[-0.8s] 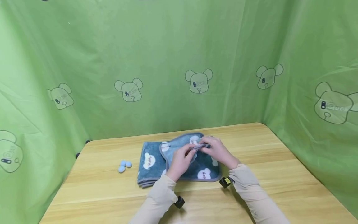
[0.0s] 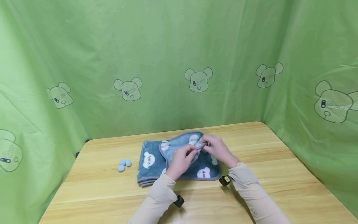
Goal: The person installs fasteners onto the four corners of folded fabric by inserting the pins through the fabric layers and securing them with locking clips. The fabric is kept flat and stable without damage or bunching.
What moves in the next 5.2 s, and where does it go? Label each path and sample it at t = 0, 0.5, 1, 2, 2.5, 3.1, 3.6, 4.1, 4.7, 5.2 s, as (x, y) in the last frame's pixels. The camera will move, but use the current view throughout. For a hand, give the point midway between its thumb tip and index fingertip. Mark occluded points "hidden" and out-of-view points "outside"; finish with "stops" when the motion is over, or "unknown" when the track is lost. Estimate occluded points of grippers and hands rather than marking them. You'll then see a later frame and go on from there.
right hand: (210, 145) (211, 143) (209, 145) (210, 155) (208, 158) (207, 157) (204, 153) (203, 152) (206, 149) (207, 143)

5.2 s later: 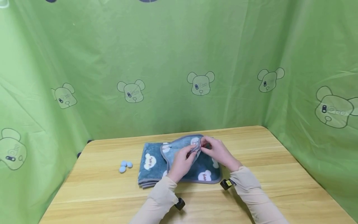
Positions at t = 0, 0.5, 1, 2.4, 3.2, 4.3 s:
teal folded blanket with bear print: (171, 161) (171, 161) (171, 161) (177, 161) stops
light blue round fastener cap: (130, 164) (130, 164) (130, 164) hidden (134, 163) (166, 138)
left hand: (205, 148) (207, 148) (205, 147) (142, 162) (145, 163) (177, 137)

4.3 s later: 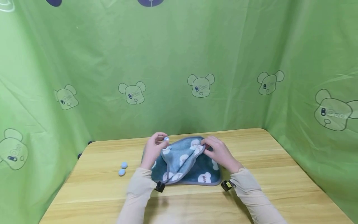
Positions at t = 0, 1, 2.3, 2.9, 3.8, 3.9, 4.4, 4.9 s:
teal folded blanket with bear print: (179, 162) (183, 163) (184, 164) (185, 164) (185, 164) (185, 164) (186, 166) (180, 162)
light blue round fastener cap: (166, 139) (194, 140) (196, 141) (197, 141) (198, 144) (197, 144) (197, 143) hidden
left hand: (177, 138) (201, 137) (204, 138) (204, 138) (207, 142) (208, 143) (206, 144) (191, 140)

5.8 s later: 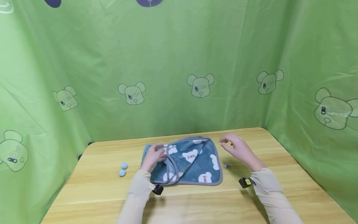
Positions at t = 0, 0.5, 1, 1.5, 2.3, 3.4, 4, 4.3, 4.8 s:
teal folded blanket with bear print: (180, 162) (179, 162) (179, 162) (179, 162) (179, 162) (178, 163) (176, 162) (174, 162) (173, 162)
small blue fastener pin: (226, 166) (226, 166) hidden hidden hidden (223, 156) (225, 151) (223, 151) (214, 154)
left hand: (173, 146) (180, 146) (198, 156) (209, 172) (211, 179) (215, 178) (206, 162) (204, 158) (201, 148)
right hand: (228, 143) (233, 160) (233, 166) (236, 166) (238, 166) (231, 158) (230, 152) (227, 152) (221, 156)

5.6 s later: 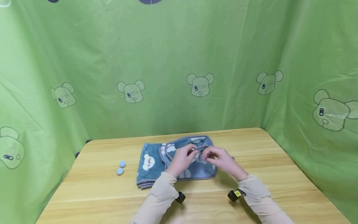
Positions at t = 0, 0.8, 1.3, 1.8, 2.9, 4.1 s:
teal folded blanket with bear print: (171, 161) (173, 161) (173, 161) (173, 161) (179, 161) (178, 162)
left hand: (206, 148) (210, 152) (210, 153) (210, 154) (183, 155) (137, 164)

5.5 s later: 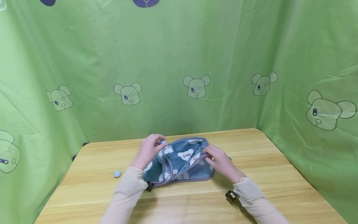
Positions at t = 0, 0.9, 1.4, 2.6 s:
light blue round fastener cap: (163, 142) (195, 143) (198, 144) (200, 149)
left hand: (175, 142) (204, 141) (207, 142) (209, 147)

